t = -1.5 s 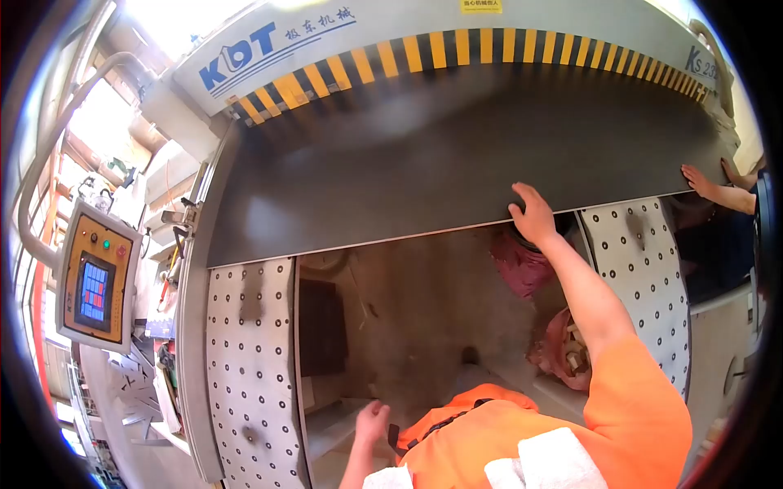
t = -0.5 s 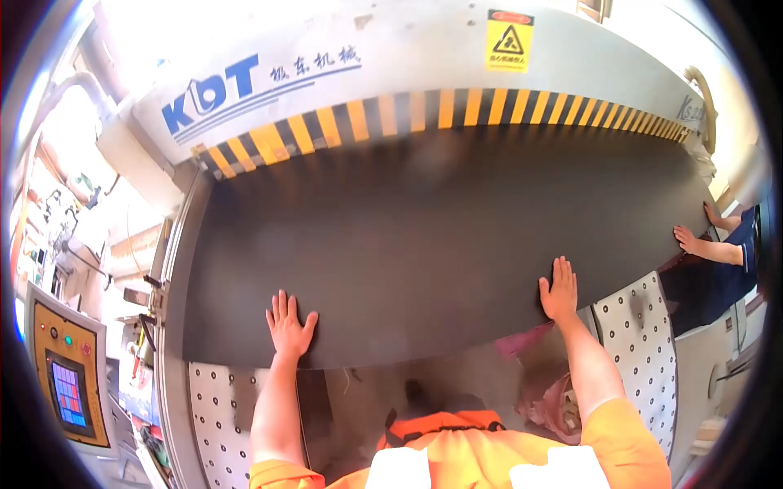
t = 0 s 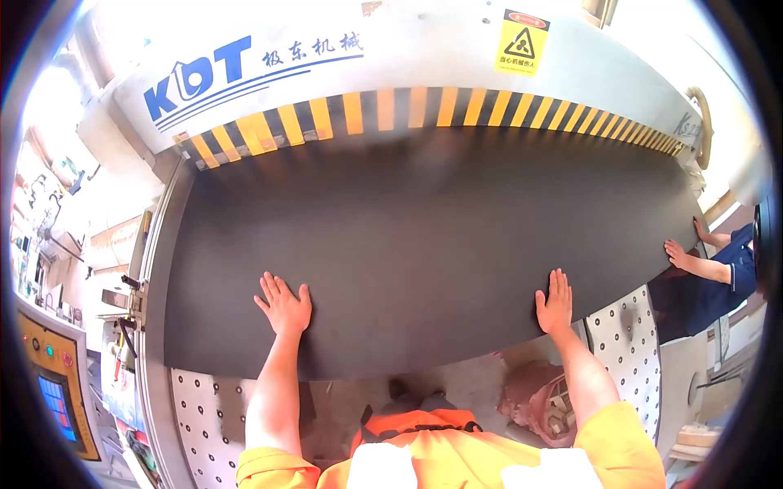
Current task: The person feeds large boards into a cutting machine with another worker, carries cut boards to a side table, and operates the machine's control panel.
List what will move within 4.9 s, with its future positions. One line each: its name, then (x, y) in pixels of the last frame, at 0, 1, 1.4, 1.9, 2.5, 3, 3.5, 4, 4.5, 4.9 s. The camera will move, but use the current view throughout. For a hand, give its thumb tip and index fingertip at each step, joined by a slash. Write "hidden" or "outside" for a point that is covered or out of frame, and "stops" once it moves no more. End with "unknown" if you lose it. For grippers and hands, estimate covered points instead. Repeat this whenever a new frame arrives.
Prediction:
large black board: (422, 244) (443, 232) (445, 233) (442, 249) (456, 248) (446, 249) (434, 267) (424, 265) (407, 235) (397, 196)
left hand: (302, 288)/(273, 278) (303, 288)/(275, 279) (302, 289)/(274, 279) (344, 319)/(309, 305) (380, 339)/(342, 327) unknown
right hand: (541, 293)/(556, 272) (543, 293)/(558, 273) (543, 294)/(558, 273) (542, 296)/(559, 275) (540, 309)/(548, 279) (543, 308)/(548, 282) (540, 310)/(546, 285) (535, 292)/(540, 269) (520, 239)/(523, 222) (501, 191)/(503, 177)

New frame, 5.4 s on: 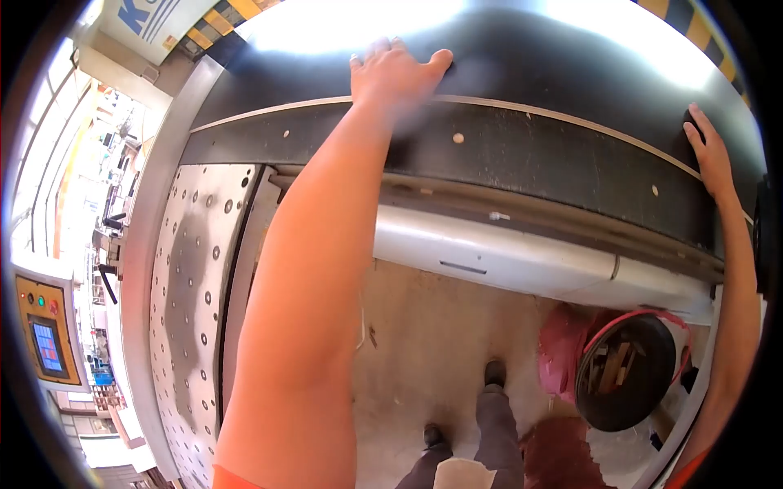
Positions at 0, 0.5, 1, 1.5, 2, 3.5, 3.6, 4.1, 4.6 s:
large black board: (514, 51) (500, 16) (503, 7) (550, 16) (457, 2) (409, 46) (407, 44) (401, 40) (386, 30)
left hand: (445, 54)/(390, 38) (457, 13)/(413, 8) (468, 3)/(430, 7) outside (441, 9)/outside (228, 345)/(218, 320) (251, 363)/(240, 336) (299, 396)/(288, 371) (345, 483)/(343, 478)
right hand: (690, 124)/(693, 107) (669, 73)/(673, 65) (663, 62)/(669, 56) (661, 73)/(677, 67) (586, 45)/(638, 72) (591, 52)/(654, 74) (591, 52)/(655, 75) (588, 49)/(657, 73) (596, 71)/(639, 72)

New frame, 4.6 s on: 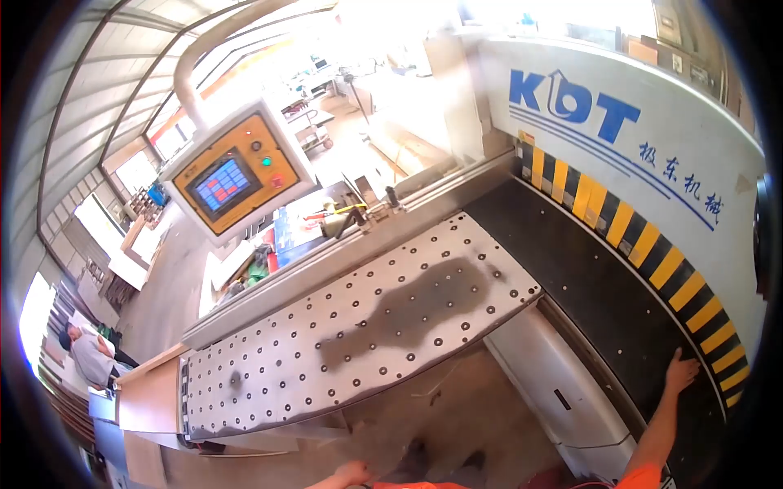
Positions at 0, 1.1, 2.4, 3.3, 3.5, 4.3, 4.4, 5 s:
left hand: (372, 471)/(366, 467) (300, 454)/(302, 452) outside outside outside outside outside outside
right hand: (681, 350)/(699, 360) outside outside outside outside outside outside outside

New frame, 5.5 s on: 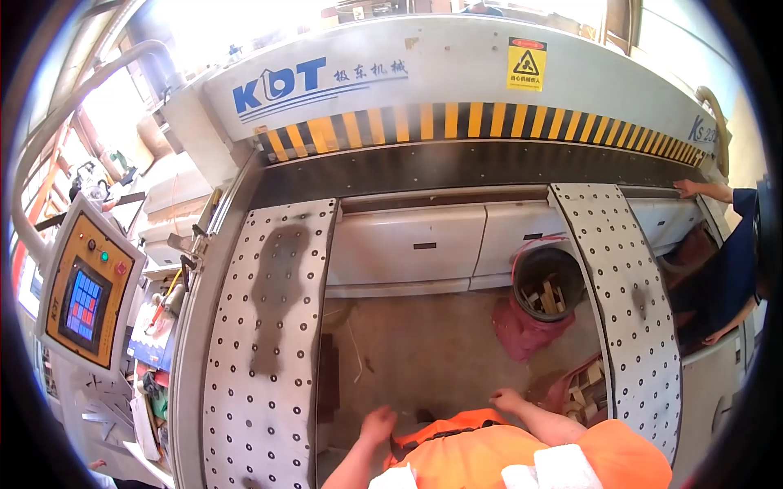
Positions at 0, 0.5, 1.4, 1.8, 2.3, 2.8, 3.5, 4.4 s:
long narrow black offcut strip: hidden hidden (388, 140) (388, 140) (388, 140) (390, 139) (401, 218) (306, 412)
left hand: (395, 413)/(390, 411) (350, 297)/(343, 281) (324, 287)/(311, 270) (324, 285)/(311, 269) (323, 285)/(311, 269) (323, 285)/(311, 270) (373, 261)/(379, 266) (221, 457)/(222, 452)
right hand: (489, 402)/(491, 397) (486, 365)/(488, 362) (416, 162)/(412, 153) (414, 152)/(412, 139) (412, 149)/(412, 136) (406, 152)/(409, 137) (470, 255)/(467, 234) (487, 370)/(476, 363)

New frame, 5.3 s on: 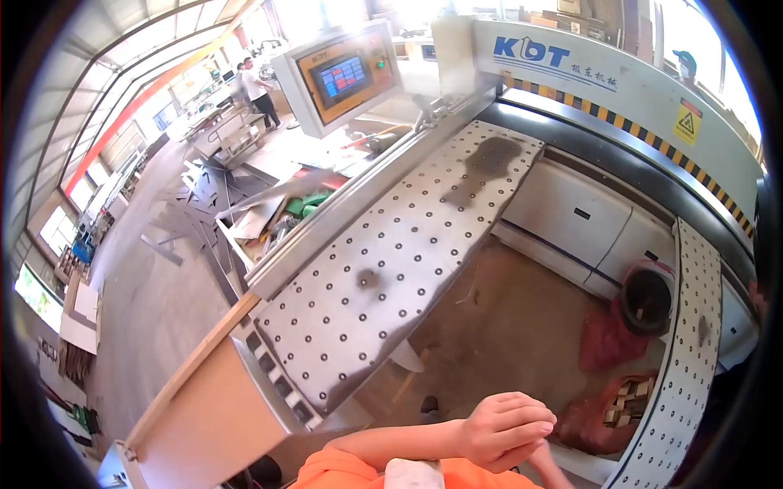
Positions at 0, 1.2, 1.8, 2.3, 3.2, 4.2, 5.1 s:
large black board: (618, 153) (618, 153) (523, 250) outside hidden hidden hidden
left hand: (538, 434)/(549, 423) (462, 276)/(461, 270) (407, 355)/(396, 344) (319, 475)/(322, 473) outside outside outside
right hand: (516, 445)/(519, 438) (617, 245)/(606, 263) (616, 372)/(606, 370) outside outside outside outside

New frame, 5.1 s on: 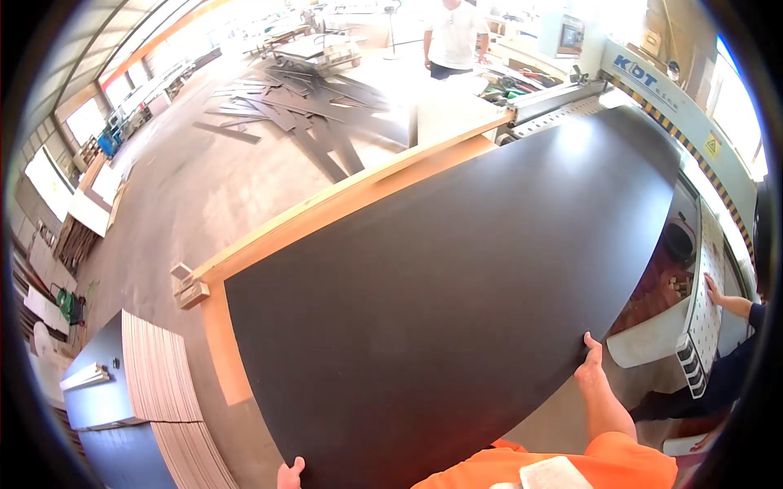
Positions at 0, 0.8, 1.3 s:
large black board: (459, 300) (449, 309) (432, 300)
left hand: (302, 457)/(306, 454) (184, 292)/(184, 299) (174, 291)/(173, 295)
right hand: (585, 332)/(573, 332) (601, 322)/(587, 328) (581, 310)/(569, 315)

